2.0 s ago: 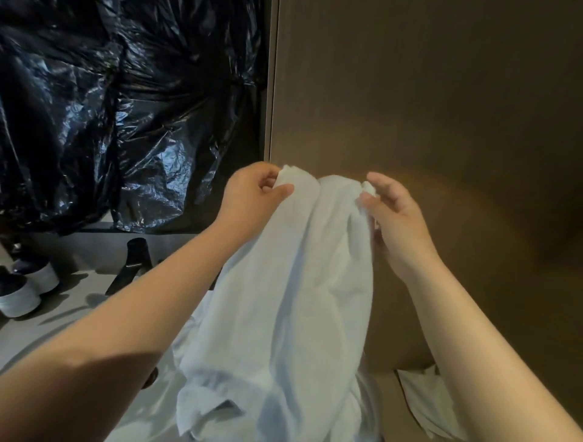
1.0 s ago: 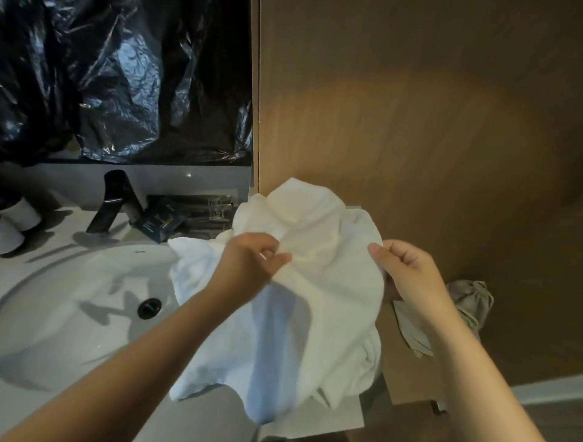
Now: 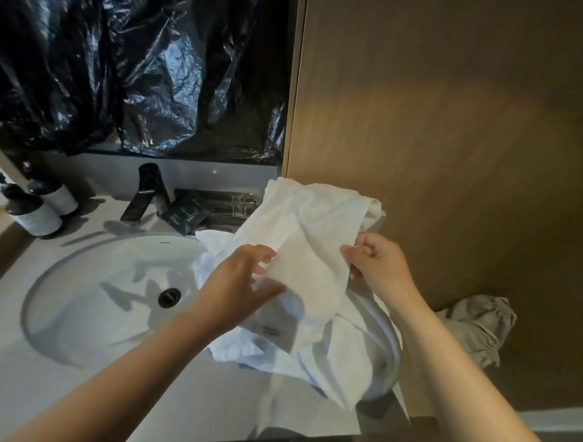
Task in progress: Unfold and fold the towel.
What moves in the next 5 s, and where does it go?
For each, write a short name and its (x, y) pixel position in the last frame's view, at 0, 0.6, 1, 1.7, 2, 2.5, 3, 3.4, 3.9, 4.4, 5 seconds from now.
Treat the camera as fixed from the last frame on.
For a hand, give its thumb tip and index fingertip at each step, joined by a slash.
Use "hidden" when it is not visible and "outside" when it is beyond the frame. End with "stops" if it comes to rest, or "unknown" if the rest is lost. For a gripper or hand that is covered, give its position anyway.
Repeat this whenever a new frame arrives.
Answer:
white towel: (305, 264) (288, 259) (289, 259) (303, 262) (288, 269) (306, 75) outside outside (362, 29) outside (379, 5)
left hand: (285, 280)/(276, 251) (299, 344)/(287, 288) (293, 319)/(286, 301) (283, 239)/(290, 234) (285, 156)/(288, 160) outside outside outside outside outside outside
right hand: (346, 247)/(354, 261) (347, 225)/(352, 230) (352, 228)/(349, 228) (323, 251)/(318, 237) (324, 190)/(327, 205) outside outside outside outside outside outside

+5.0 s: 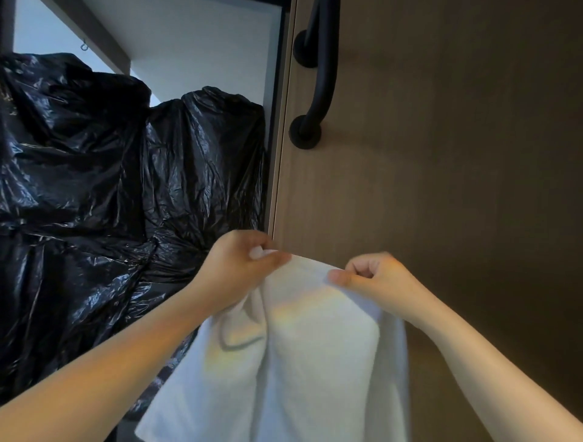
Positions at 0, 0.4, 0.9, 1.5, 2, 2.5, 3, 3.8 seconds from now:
white towel: (296, 355) (304, 349) (297, 349) (313, 359) (306, 354) (263, 355) (272, 362) (307, 370)
left hand: (288, 253)/(270, 265) (251, 228)/(239, 237) (230, 230)/(234, 228) (305, 255)/(309, 255) (287, 238)/(277, 256) (238, 216)/(232, 230) (229, 242)/(221, 245) (283, 253)/(283, 263)
right hand: (328, 273)/(360, 290) (371, 271)/(387, 289) (354, 249)/(361, 266) (327, 241)/(326, 255) (321, 250)/(330, 266) (335, 290)/(336, 300) (359, 261)/(352, 265) (360, 274)/(370, 294)

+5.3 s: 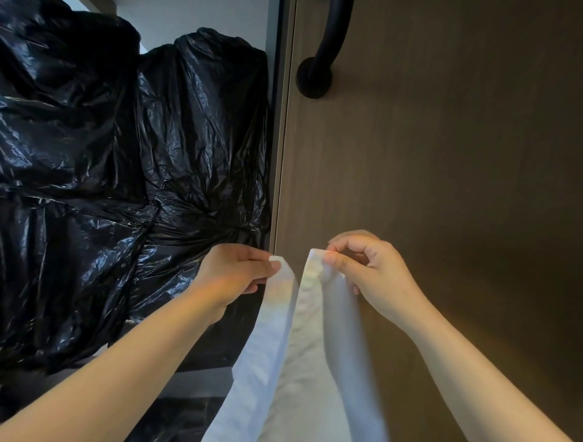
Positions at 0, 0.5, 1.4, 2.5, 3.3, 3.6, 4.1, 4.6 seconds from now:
white towel: (301, 365) (296, 376) (273, 345) (298, 327) (305, 299) (302, 306) (280, 372) (290, 384)
left hand: (277, 263)/(272, 258) (287, 266)/(291, 264) (250, 224)/(258, 216) (198, 211)/(208, 203) (204, 187)/(209, 182) (217, 193)/(220, 184) (291, 267)/(296, 266) (296, 300)/(289, 283)
right hand: (323, 253)/(323, 262) (307, 260)/(305, 271) (323, 259)/(345, 291) (386, 242)/(413, 265) (403, 199)/(415, 215) (403, 227)/(417, 240) (322, 270)/(313, 266) (320, 279)/(316, 296)

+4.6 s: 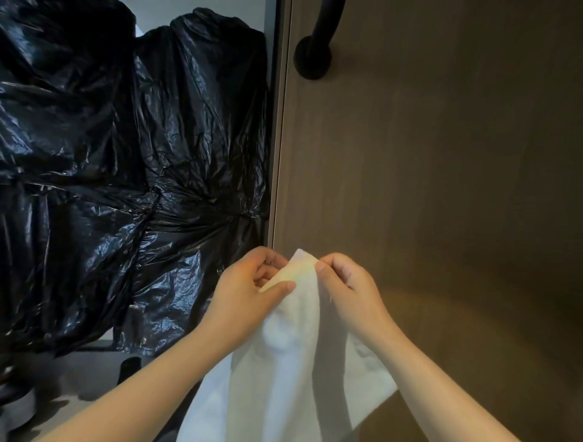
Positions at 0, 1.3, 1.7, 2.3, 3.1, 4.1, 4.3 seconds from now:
white towel: (287, 365) (344, 339) (349, 340) (354, 344) (334, 343) (287, 377) (280, 376)
left hand: (293, 283)/(287, 267) (280, 295)/(273, 306) (269, 296)/(255, 314) (241, 274)/(236, 289) (242, 242)/(241, 242) (311, 273)/(302, 275) (312, 274)/(304, 277)
right hand: (318, 263)/(314, 280) (357, 182)/(357, 198) (384, 178)/(378, 190) (430, 192)/(421, 203) (461, 235)/(451, 241) (326, 292)/(316, 284) (320, 293)/(309, 303)

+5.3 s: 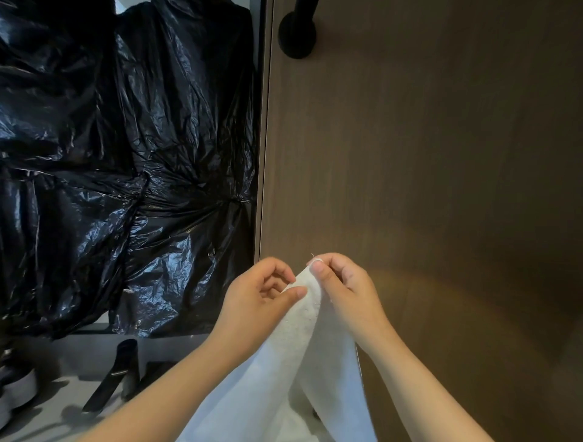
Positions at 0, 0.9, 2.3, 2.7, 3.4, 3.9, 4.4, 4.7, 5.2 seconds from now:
white towel: (291, 374) (340, 341) (320, 285) (316, 288) (300, 377) (293, 423) (281, 441) outside outside
left hand: (304, 290)/(295, 285) (261, 315)/(251, 329) (224, 184)/(219, 180) (205, 176)/(207, 181) (247, 277)/(250, 283) (279, 330)/(281, 330) (273, 345)/(277, 339) (268, 349)/(274, 342) (266, 348)/(275, 338)
right hand: (314, 261)/(306, 269) (388, 192)/(378, 198) (452, 179)/(440, 185) (460, 181)/(446, 189) (381, 286)/(377, 297) (318, 333)/(314, 339) (309, 352)/(294, 336) (298, 351)/(290, 353) (290, 345)/(291, 360)

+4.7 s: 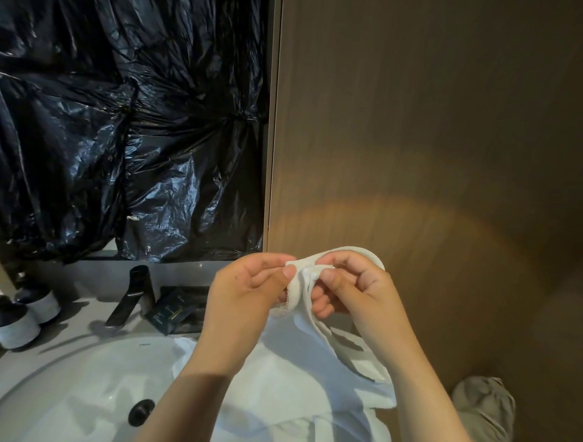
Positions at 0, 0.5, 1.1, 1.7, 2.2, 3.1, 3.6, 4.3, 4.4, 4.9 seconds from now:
white towel: (301, 355) (289, 359) (280, 356) (286, 325) (287, 233) (259, 271) (274, 303) (301, 430) (305, 429) (288, 433)
left hand: (289, 269)/(295, 262) (288, 267)/(296, 258) (287, 276)/(285, 252) (251, 230)/(247, 203) (229, 112)/(223, 83) (266, 159)/(264, 132) (229, 244)/(222, 262) (313, 356)/(301, 358) (318, 353)/(308, 353) (246, 386)/(245, 369)
right hand: (321, 271)/(313, 272) (313, 265)/(313, 279) (303, 261)/(302, 273) (358, 249)/(362, 257) (369, 116)/(379, 124) (298, 136)/(303, 163) (317, 155)/(321, 187) (397, 362)/(397, 393) (402, 359)/(400, 387) (372, 363)/(375, 356)

